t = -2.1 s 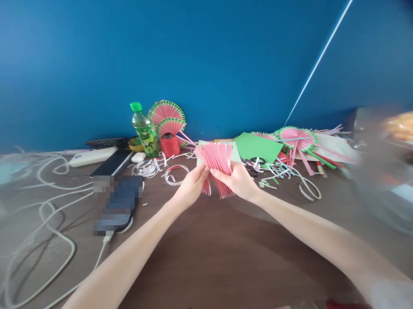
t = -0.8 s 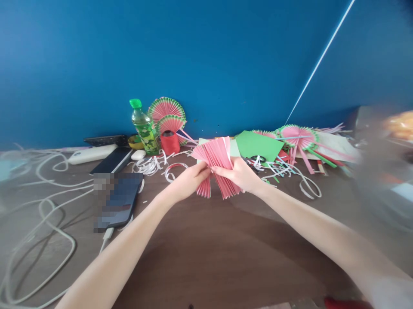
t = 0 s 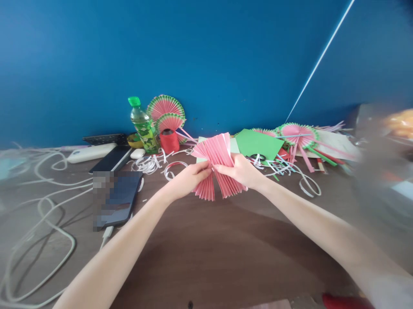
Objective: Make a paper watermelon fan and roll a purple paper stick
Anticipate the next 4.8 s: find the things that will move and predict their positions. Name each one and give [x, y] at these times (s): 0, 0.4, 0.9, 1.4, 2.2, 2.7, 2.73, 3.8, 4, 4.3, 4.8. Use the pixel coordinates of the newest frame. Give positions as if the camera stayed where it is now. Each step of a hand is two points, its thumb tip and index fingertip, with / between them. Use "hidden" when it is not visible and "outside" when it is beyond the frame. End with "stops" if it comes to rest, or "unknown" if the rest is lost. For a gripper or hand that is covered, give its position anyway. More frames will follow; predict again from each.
right hand: [214, 168]/[210, 164] [213, 167]/[208, 164] [213, 165]/[210, 163] [214, 167]/[209, 162] [213, 168]/[209, 162] [211, 168]/[208, 164] [211, 168]/[208, 163] [211, 166]/[208, 165] [210, 168]/[208, 165] [210, 167]/[204, 162] [217, 160]/[208, 164]

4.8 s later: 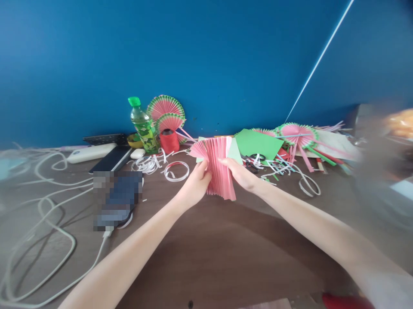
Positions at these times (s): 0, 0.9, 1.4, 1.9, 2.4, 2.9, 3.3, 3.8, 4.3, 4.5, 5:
pink pleated paper with green edges: [216, 167] [217, 168] [216, 172] [216, 177] [216, 178] [220, 182] [221, 182] [223, 181] [225, 176] [226, 173] [230, 166]
left hand: [211, 173]/[215, 171] [215, 174]/[216, 177] [221, 183]/[225, 173] [219, 183]/[223, 178] [215, 183]/[221, 179] [219, 188]/[224, 185] [220, 189]/[227, 184] [227, 198]/[232, 182] [229, 197]/[235, 184] [228, 191]/[232, 182] [231, 190]/[231, 182]
right hand: [217, 160]/[208, 164] [218, 160]/[206, 160] [216, 164]/[206, 163] [213, 167]/[204, 169] [216, 165]/[208, 168] [217, 162]/[222, 163] [221, 154]/[222, 157] [223, 150]/[224, 154] [225, 147]/[229, 151] [227, 144]/[230, 148] [237, 135]/[237, 139]

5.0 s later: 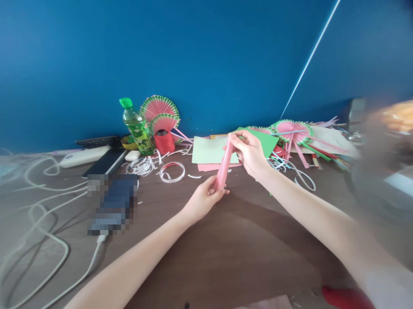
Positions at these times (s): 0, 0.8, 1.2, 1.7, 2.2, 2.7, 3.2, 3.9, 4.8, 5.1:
pink pleated paper with green edges: [224, 166] [222, 162] [223, 161] [225, 168] [224, 171] [222, 172] [222, 173] [218, 177] [213, 186] [212, 192]
left hand: [226, 189]/[226, 181] [220, 184]/[218, 179] [220, 184]/[221, 180] [224, 187]/[228, 190] [226, 192]/[228, 194] [226, 187]/[229, 195] [227, 185]/[230, 193] [224, 182]/[227, 190] [220, 178]/[225, 188] [221, 177]/[223, 186]
right hand: [229, 134]/[230, 138] [231, 135]/[231, 136] [231, 135]/[231, 137] [228, 138]/[232, 142] [225, 141]/[231, 146] [224, 143]/[229, 147] [223, 143]/[228, 147] [220, 147]/[224, 151] [213, 156]/[219, 159] [210, 158]/[217, 162]

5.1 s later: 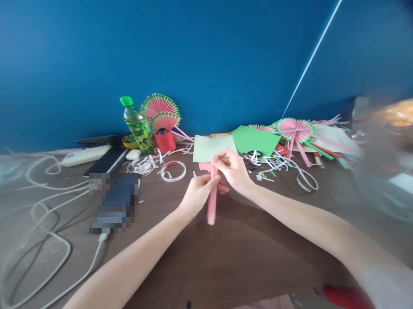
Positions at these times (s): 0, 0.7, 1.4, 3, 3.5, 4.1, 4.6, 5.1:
pink pleated paper with green edges: [213, 191] [209, 188] [211, 178] [202, 183] stops
left hand: [222, 176]/[225, 185] [216, 172]/[220, 181] [217, 174]/[219, 179] [155, 146]/[155, 147] [149, 142]/[149, 145] [158, 149]/[155, 145] [151, 149]/[151, 151] [146, 142]/[146, 143]
right hand: [212, 157]/[219, 161] [207, 169]/[211, 157] [218, 150]/[221, 153] [214, 160]/[218, 171] [214, 162]/[217, 172] [214, 162]/[218, 173] [214, 162]/[217, 172] [199, 152]/[197, 155]

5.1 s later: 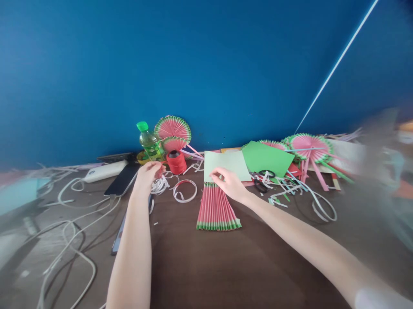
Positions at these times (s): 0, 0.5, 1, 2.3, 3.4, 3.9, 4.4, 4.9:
thin red thread: hidden hidden hidden hidden [183, 154] [198, 169] [205, 180] [196, 190]
left hand: [162, 165]/[161, 165] [166, 166]/[164, 163] [172, 182]/[172, 172] [171, 180]/[167, 176] [171, 171]/[177, 154] [172, 171]/[178, 153] [184, 175]/[192, 168] [178, 172]/[181, 168]
right hand: [213, 177]/[210, 180] [182, 169]/[171, 157] [189, 165]/[175, 155] [186, 162]/[186, 164] [189, 149]/[189, 153] [224, 173]/[228, 179] [234, 191]/[234, 198] [225, 210]/[225, 215]

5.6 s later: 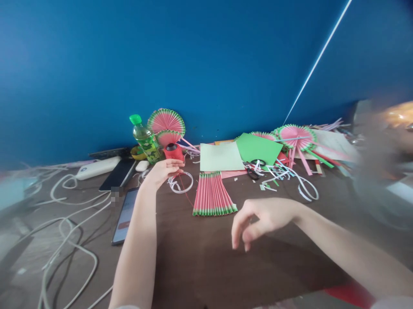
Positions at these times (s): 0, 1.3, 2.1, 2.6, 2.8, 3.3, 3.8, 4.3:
black-handled scissors: [252, 168] [256, 162] [213, 148] [194, 155] [187, 156] [186, 158] [198, 170] [192, 169]
thin red thread: [187, 196] [179, 181] [178, 180] [177, 177] [179, 177] [178, 178] [180, 192] [179, 189]
left hand: [181, 169]/[182, 164] [177, 170]/[178, 163] [176, 160]/[180, 164] [177, 165]/[177, 165] [178, 167]/[179, 166] [179, 169]/[180, 165] [176, 173]/[178, 162] [175, 170]/[177, 163]
right hand: [243, 239]/[239, 250] [264, 153]/[255, 140] [222, 145]/[222, 139] [200, 161]/[194, 160] [194, 163]/[189, 158] [183, 164]/[186, 158] [192, 175]/[195, 174] [192, 171]/[190, 173]

